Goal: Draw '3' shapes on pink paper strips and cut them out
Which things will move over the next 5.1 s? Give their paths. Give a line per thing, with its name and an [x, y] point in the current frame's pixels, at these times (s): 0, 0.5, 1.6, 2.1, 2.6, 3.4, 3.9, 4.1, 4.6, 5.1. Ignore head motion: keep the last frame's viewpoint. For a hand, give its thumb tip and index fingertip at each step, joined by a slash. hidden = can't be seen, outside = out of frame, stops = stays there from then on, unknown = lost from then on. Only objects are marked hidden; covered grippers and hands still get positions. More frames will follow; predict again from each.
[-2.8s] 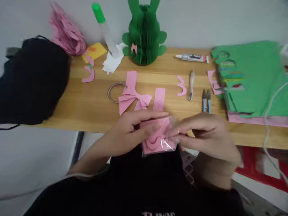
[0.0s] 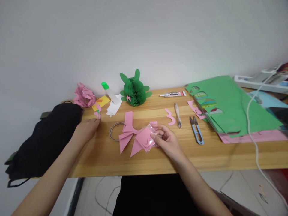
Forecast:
clear plastic bag of pink paper pieces: [147, 138] [146, 139] [104, 106] [102, 104] stops
pink paper bow: [133, 136] [133, 136] [133, 136] [133, 136] [133, 136] [133, 136] [133, 136] [133, 136] [139, 136] [140, 136]
white pen: [178, 116] [178, 116] [178, 116] [178, 116] [178, 116] [178, 116] [179, 115] [179, 115] [179, 115] [184, 105]
left hand: [93, 125]/[101, 121] [98, 117]/[103, 117] [99, 110]/[96, 108] unknown
right hand: [151, 134]/[152, 128] [149, 137]/[151, 129] [104, 103]/[107, 102] unknown

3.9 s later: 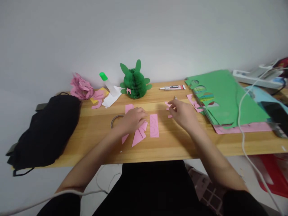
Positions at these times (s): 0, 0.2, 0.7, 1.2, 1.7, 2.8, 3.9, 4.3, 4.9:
pink paper bow: [138, 130] [138, 130] [139, 128] [140, 129] [138, 128] [97, 123] [96, 100] stops
white pen: [177, 108] [178, 108] [178, 108] [184, 98] [195, 95] [193, 95] [194, 95] [193, 95] [180, 105]
left hand: [144, 119]/[146, 119] [125, 113]/[130, 112] [132, 126]/[128, 120] [138, 128]/[140, 120] [140, 123]/[138, 124] [100, 118]/[101, 113] [95, 98]/[93, 98] [133, 113]/[135, 112] [151, 121]/[155, 120]
right hand: [170, 109]/[166, 107] [173, 103]/[173, 101] [178, 103]/[179, 96] [184, 92]/[178, 87] [181, 97]/[181, 90] [183, 98]/[181, 91] [182, 97]/[181, 91] [180, 97]/[180, 92] [171, 103]/[172, 101]

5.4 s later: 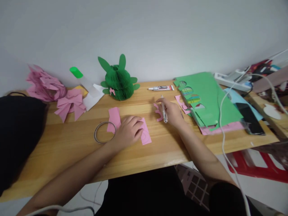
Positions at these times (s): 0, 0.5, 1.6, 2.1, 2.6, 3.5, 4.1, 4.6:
white pen: [164, 110] [170, 110] stops
blue thread snips: [182, 129] [182, 129] [184, 134] [183, 133] [194, 131] [153, 109] [158, 110] [158, 110]
pink paper strip with drawn outlines: [145, 131] [144, 131] [142, 131] [111, 124] [115, 122] [132, 114] [136, 112] [136, 113]
left hand: [141, 127]/[144, 126] [135, 122]/[138, 122] [143, 120]/[141, 113] [104, 109]/[106, 104] [105, 108]/[104, 93] [97, 159]/[102, 155] [84, 188]/[91, 183] [72, 203]/[73, 210]
right hand: [159, 108]/[155, 103] [171, 109]/[163, 107] [183, 135]/[184, 133] [182, 135]/[183, 131] [183, 132]/[178, 132] [144, 114]/[150, 114] [147, 114]/[153, 114] [147, 115]/[152, 115]

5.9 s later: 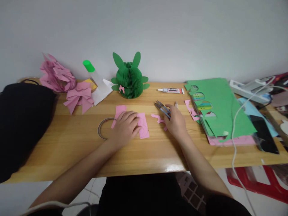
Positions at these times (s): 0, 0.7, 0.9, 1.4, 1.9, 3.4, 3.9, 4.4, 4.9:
pink paper strip with drawn outlines: [143, 125] [145, 129] [145, 129] [145, 129] [145, 127] [68, 141] [69, 136] stops
thin tape roll: [108, 128] [108, 128] [108, 128] [108, 128] [108, 128] [108, 128] [107, 127] [100, 101] [104, 102]
left hand: [140, 126]/[141, 121] [146, 129]/[140, 130] [143, 127]/[141, 129] [137, 125]/[142, 121] [138, 123]/[141, 122] [85, 119]/[78, 120] [113, 134]/[113, 122] [107, 103]/[104, 98] [117, 119]/[116, 112]
right hand: [167, 116]/[164, 106] [150, 125]/[153, 130] [148, 127]/[149, 129] [149, 127]/[147, 125] [146, 127]/[149, 130] unknown

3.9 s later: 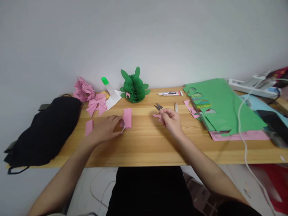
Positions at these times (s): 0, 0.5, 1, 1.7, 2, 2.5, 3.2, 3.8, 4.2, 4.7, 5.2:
thin tape roll: [117, 125] [112, 105] [115, 105] stops
pink 3-shaped paper template: [158, 117] [158, 117] [158, 117] [158, 117] [158, 117] [158, 117] [161, 118] [162, 121] [160, 117] [153, 128] [154, 129]
plain pink paper strip: [127, 118] [127, 118] [127, 118] [127, 119] [127, 115] [148, 126] [141, 125] [150, 128] [154, 131] stops
left hand: [121, 131]/[121, 122] [117, 107]/[115, 104] [125, 119]/[124, 114] [124, 120]/[126, 122] [118, 111]/[117, 110] [141, 120]/[137, 118] [136, 130]/[135, 126] [148, 140]/[150, 131] [151, 136]/[150, 128] [149, 133]/[150, 123] [146, 130]/[150, 128]
right hand: [158, 110]/[160, 115] [158, 110]/[159, 115] [162, 108]/[162, 112] [170, 104]/[170, 108] [166, 105]/[166, 110] [150, 126]/[153, 129] [163, 120]/[162, 119] [162, 121]/[162, 121] [161, 117]/[162, 116] [154, 128]/[157, 129] [156, 130]/[157, 130]

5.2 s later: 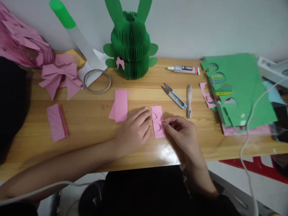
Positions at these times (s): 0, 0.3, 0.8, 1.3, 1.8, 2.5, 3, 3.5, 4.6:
left hand: [150, 124]/[155, 121] [152, 125]/[153, 125] [151, 124]/[153, 123] [150, 125]/[152, 125] [151, 125]/[156, 118] [151, 125]/[156, 118] [150, 125]/[157, 118] [152, 125]/[156, 118] [157, 130]/[156, 114]

